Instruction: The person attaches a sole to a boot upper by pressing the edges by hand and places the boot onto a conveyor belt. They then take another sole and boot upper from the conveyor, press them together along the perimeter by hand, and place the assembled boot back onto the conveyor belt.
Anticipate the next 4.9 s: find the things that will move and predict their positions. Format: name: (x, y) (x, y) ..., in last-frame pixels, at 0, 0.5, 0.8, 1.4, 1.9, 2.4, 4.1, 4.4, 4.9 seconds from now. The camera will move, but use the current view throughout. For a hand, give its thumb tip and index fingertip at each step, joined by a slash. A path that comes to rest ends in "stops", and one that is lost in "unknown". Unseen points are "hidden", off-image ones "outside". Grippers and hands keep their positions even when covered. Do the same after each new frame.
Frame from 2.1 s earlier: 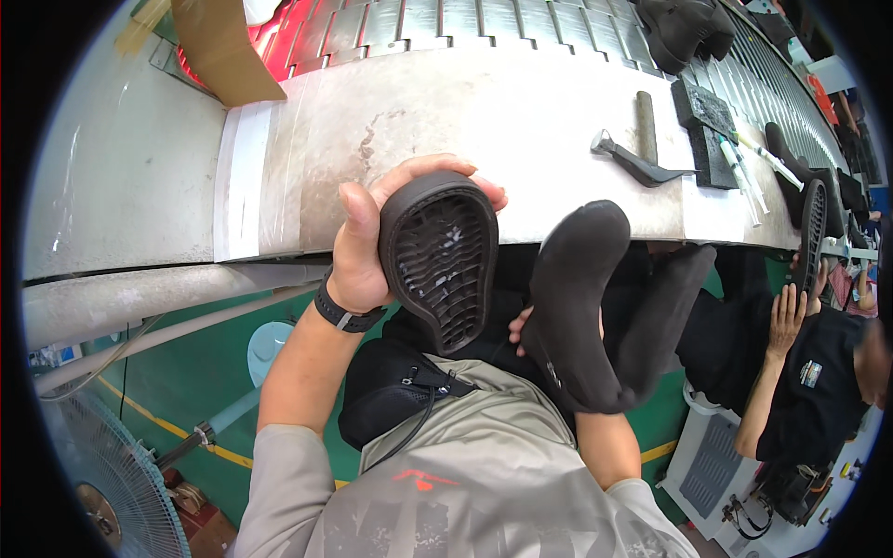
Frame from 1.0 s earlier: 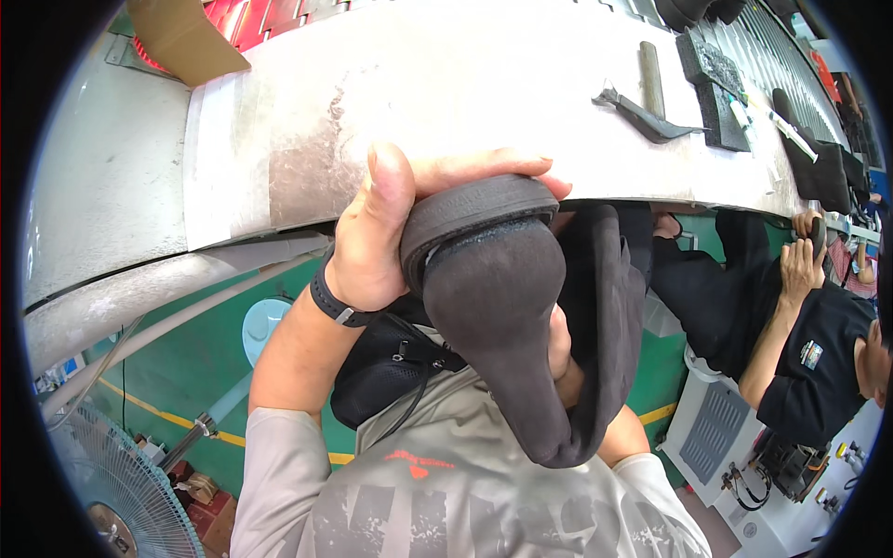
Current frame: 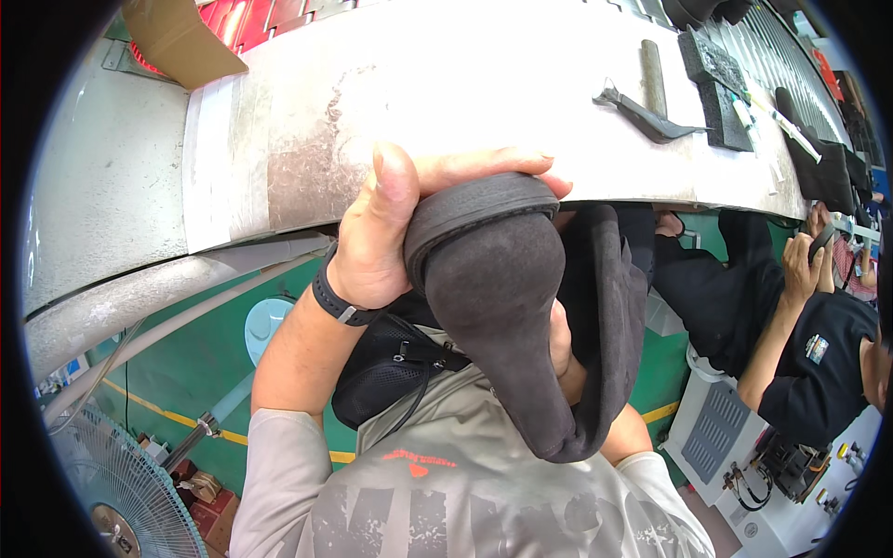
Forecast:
black rubber boot sole: (472, 208) (490, 204) (502, 206) (516, 183) (534, 177) (647, 182) (601, 12) outside outside
tall dark suede boot upper: (522, 356) (532, 341) (539, 339) (546, 322) (552, 322) (588, 320) outside outside outside
left hand: (318, 142)/(544, 157) (453, 122)/(567, 151) (494, 130)/(575, 153) (527, 247)/(536, 135) (527, 215)/(554, 150) (562, 324)/(645, 142) (517, 94)/outside (513, 89)/outside (502, 76)/outside
right hand: (547, 291)/(485, 277) (566, 287)/(519, 258) (562, 283)/(507, 262) (555, 280)/(492, 276) (527, 302)/(502, 278) (527, 301)/(541, 240) unknown

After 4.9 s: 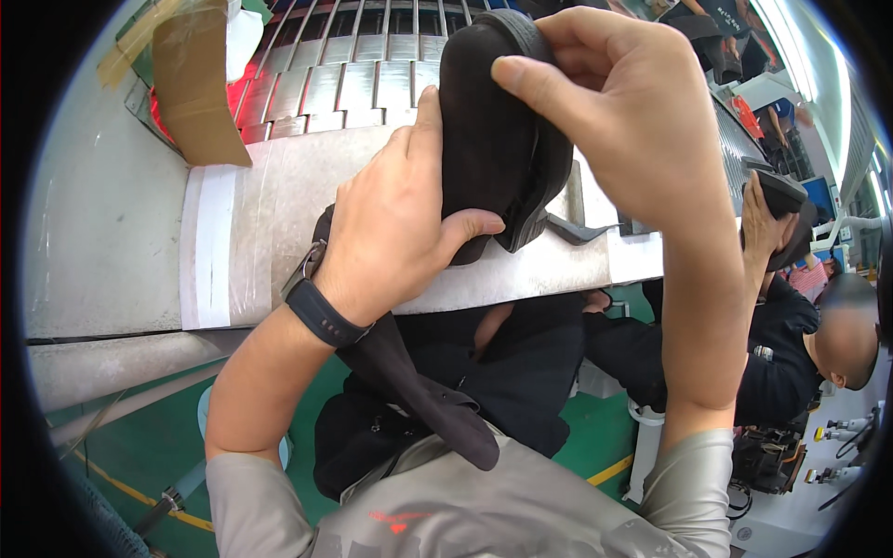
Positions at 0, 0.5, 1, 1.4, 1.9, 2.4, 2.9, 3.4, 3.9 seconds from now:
black rubber boot sole: (551, 160) (555, 156) (509, 57) (505, 121) (482, 124) (465, 115) (477, 131) (471, 107) (470, 140)
tall dark suede boot upper: (481, 167) (484, 161) (461, 156) (436, 158) (423, 219) (414, 217) (417, 155) stops
left hand: (481, 216)/(428, 87) (486, 222)/(431, 86) (478, 212)/(412, 86) (448, 181)/(407, 77) (451, 177)/(408, 77) (441, 172)/(385, 75) (440, 188)/(384, 87) (439, 194)/(377, 90) (436, 195)/(375, 93)
right hand: (516, 75)/(537, 51) (527, 83)/(528, 45) (519, 93)/(529, 40) (476, 156)/(494, 96) (466, 145)/(476, 105) (440, 146)/(462, 99) (449, 73)/(480, 77) (413, 13)/(461, 65) (400, 33)/(466, 53)

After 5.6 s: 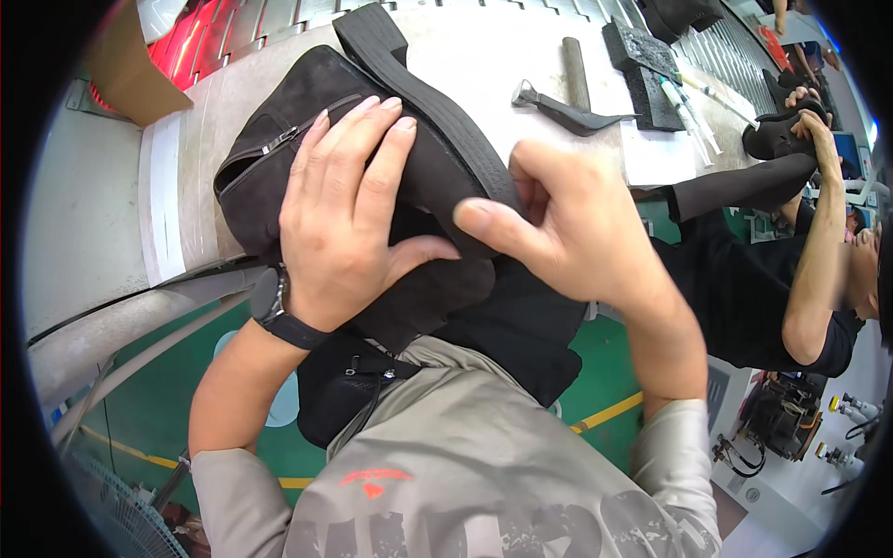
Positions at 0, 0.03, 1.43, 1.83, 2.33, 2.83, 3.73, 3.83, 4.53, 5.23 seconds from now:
black rubber boot sole: (446, 119) (447, 118) (434, 111) (439, 104) (451, 107) (432, 113) (436, 96) (435, 92) (411, 100) (422, 115)
tall dark suede boot upper: (314, 139) (299, 148) (277, 166) (276, 162) (279, 166) (274, 170) (277, 165) (278, 165) (284, 175) (330, 187)
left hand: (438, 229)/(411, 112) (446, 234)/(414, 114) (438, 244)/(413, 125) (442, 242)/(423, 135) (450, 244)/(418, 130) (447, 245)/(415, 135) (443, 241)/(417, 107) (439, 243)/(420, 108) (440, 240)/(404, 134) (295, 97)/(279, 56)
right hand: (465, 215)/(531, 201) (454, 209)/(528, 193) (461, 135)/(485, 182) (491, 128)/(505, 187) (470, 190)/(504, 210) (484, 180)/(535, 203) (452, 79)/(461, 157) (459, 78)/(458, 161) (455, 133)/(516, 149) (442, 243)/(468, 117)

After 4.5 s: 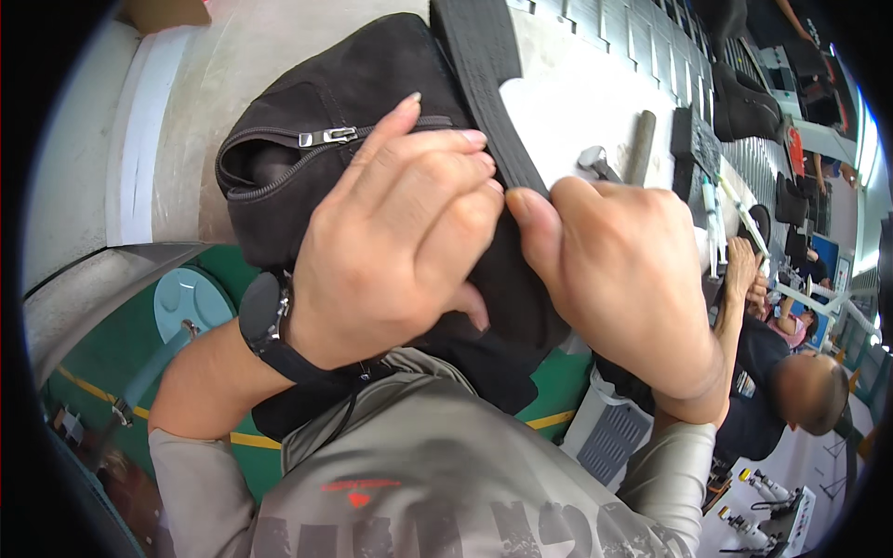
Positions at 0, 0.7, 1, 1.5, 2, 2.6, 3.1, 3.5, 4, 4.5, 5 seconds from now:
black rubber boot sole: (500, 137) (503, 157) (608, 144) (665, 113) (683, 168) (679, 136) (681, 113) (726, 136) (782, 207) (791, 224) (773, 206)
tall dark suede boot upper: (314, 167) (369, 201) (371, 176) (487, 135) (540, 144) (557, 118) (528, 134) (597, 178) (752, 177) (769, 198) (739, 173)
left hand: (473, 295)/(493, 188) (360, 70)/(348, 3) (632, 161)/outside (712, 220)/outside (696, 164)/outside (723, 185)/outside (633, 74)/outside (645, 104)/outside (657, 212)/(767, 25) (668, 251)/(789, 70) (681, 179)/(783, 57)
right hand: (533, 196)/(583, 234) (472, 296)/(552, 183) (501, 249)/(584, 139) (621, 118)/(623, 73) unknown

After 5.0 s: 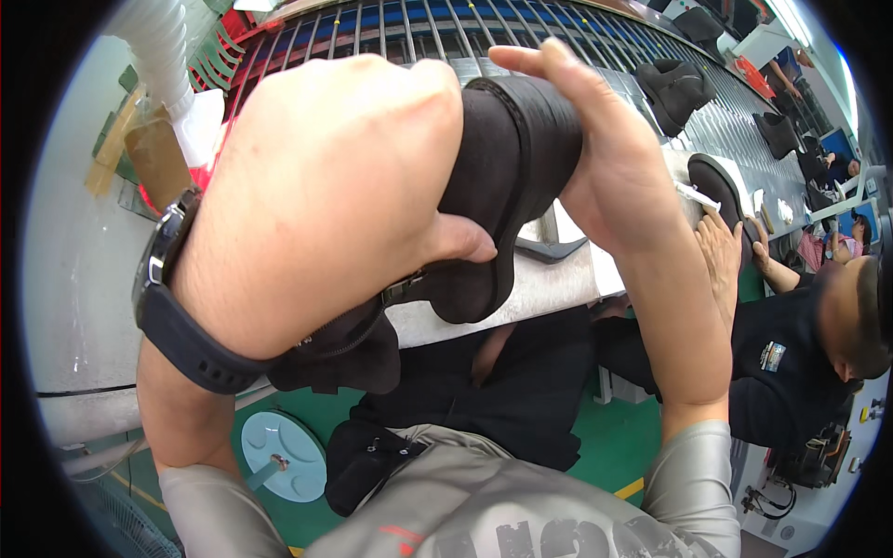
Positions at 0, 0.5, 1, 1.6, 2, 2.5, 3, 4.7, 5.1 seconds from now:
black rubber boot sole: (536, 188) (530, 187) (499, 179) (473, 185) (435, 178) (437, 211) (528, 331) (390, 396) (411, 426)
tall dark suede boot upper: (467, 202) (459, 190) (395, 247) (373, 230) (345, 225) (343, 272) (478, 370) (276, 324) (285, 325)
left hand: (448, 234)/(405, 124) (425, 212)/(418, 83) (410, 169)/(397, 41) (435, 199)/(383, 100) (397, 177)/(372, 108) (361, 224)/(333, 112) (451, 397)/(433, 313) (334, 453)/(273, 337) (432, 501)/(331, 389)
right hand: (534, 60)/(490, 53) (519, 77)/(486, 70) (491, 45)/(451, 52) (444, 36)/(444, 46) (444, 186)/(427, 161) (467, 142)/(425, 136) (605, 400)/(550, 217) (416, 400)/(353, 323) (430, 412)/(382, 370)

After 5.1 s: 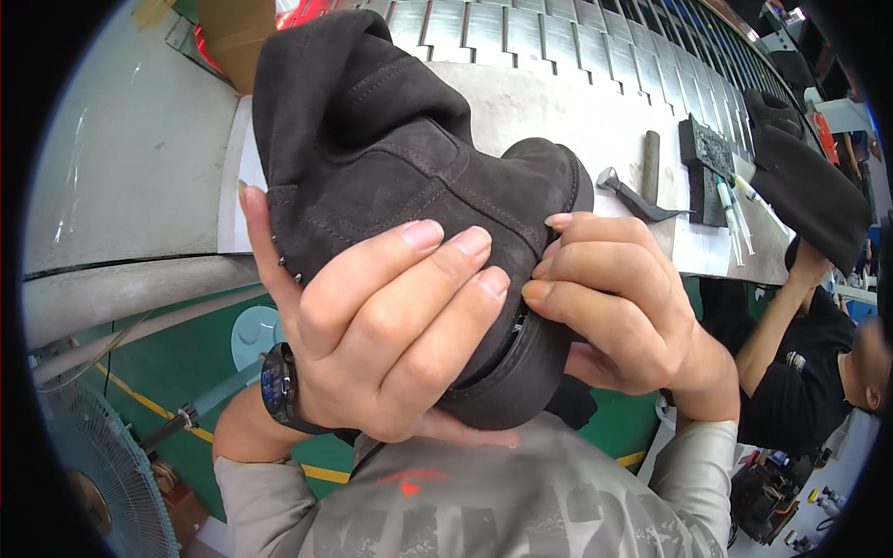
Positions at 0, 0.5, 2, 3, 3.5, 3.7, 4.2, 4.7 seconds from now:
black rubber boot sole: (544, 342) (555, 342) (500, 312) (480, 270) (490, 243) (491, 241) (493, 230) (498, 233)
tall dark suede boot upper: (412, 188) (416, 200) (386, 235) (413, 180) stops
left hand: (527, 433)/(478, 278) (540, 433)/(494, 302) (430, 413)/(417, 338) (477, 306)/(430, 223) (463, 298)/(423, 218) (463, 292)/(427, 217) (461, 314)/(414, 220) (460, 311)/(425, 229)
right hand: (546, 330)/(535, 270) (542, 354)/(559, 290) (490, 338)/(483, 242) (505, 268)/(472, 234) (521, 239)/(486, 198) (519, 234)/(492, 208) (520, 240)/(507, 143) (522, 238)/(515, 180)

